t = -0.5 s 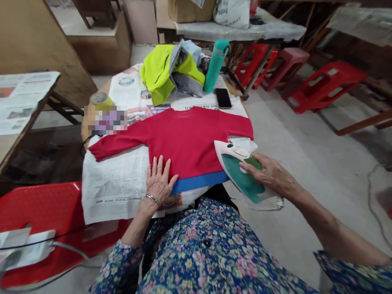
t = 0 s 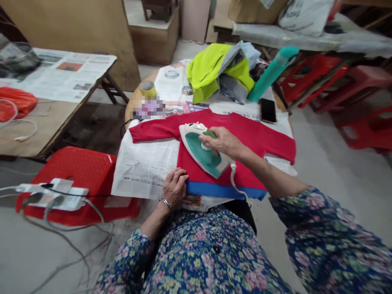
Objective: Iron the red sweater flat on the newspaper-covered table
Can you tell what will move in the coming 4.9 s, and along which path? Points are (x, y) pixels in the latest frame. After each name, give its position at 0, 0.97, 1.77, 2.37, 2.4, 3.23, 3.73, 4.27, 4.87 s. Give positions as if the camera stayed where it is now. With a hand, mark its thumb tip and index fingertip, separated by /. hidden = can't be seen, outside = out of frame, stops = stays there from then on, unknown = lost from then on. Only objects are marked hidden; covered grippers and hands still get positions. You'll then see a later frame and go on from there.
white and teal clothes iron: (204, 149) (172, 137) (151, 146) (186, 132) (190, 133) (205, 175) (240, 186) (255, 182) (269, 144)
left hand: (182, 180)/(189, 175) (185, 183)/(191, 180) (179, 180)/(186, 178) (178, 179)/(186, 178) (178, 179)/(185, 178) (173, 178)/(169, 167) (181, 171)/(184, 161) (212, 151)/(217, 142) (221, 165)/(225, 149)
right hand: (197, 138)/(207, 143) (151, 129)/(162, 132) (129, 143)/(140, 145) (172, 122)/(179, 127) (177, 121)/(184, 125) (193, 173)/(196, 170) (239, 183)/(238, 180) (255, 174)/(256, 174) (263, 130)/(272, 137)

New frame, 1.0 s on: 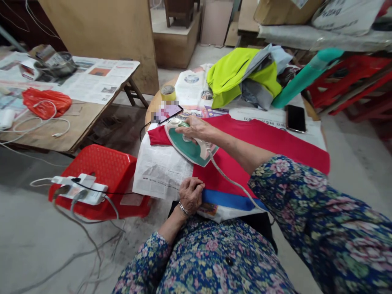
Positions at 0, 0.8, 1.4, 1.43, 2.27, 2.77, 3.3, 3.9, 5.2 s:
white and teal clothes iron: (190, 140) (169, 149) (206, 137) (209, 138) (223, 183) (261, 198) (280, 196) (299, 155) (315, 175)
left hand: (199, 188)/(205, 186) (193, 185)/(200, 183) (192, 183)/(200, 183) (192, 183)/(200, 183) (188, 182)/(184, 170) (195, 176)/(199, 166) (229, 157)/(235, 148) (238, 173)/(243, 156) (238, 176)/(242, 154)
right hand: (170, 132)/(180, 135) (149, 144)/(160, 147) (192, 126)/(199, 131) (197, 125)/(204, 129) (212, 180)/(214, 176) (261, 196)/(260, 192) (280, 187)/(281, 188) (292, 139)/(304, 148) (318, 157)/(327, 170)

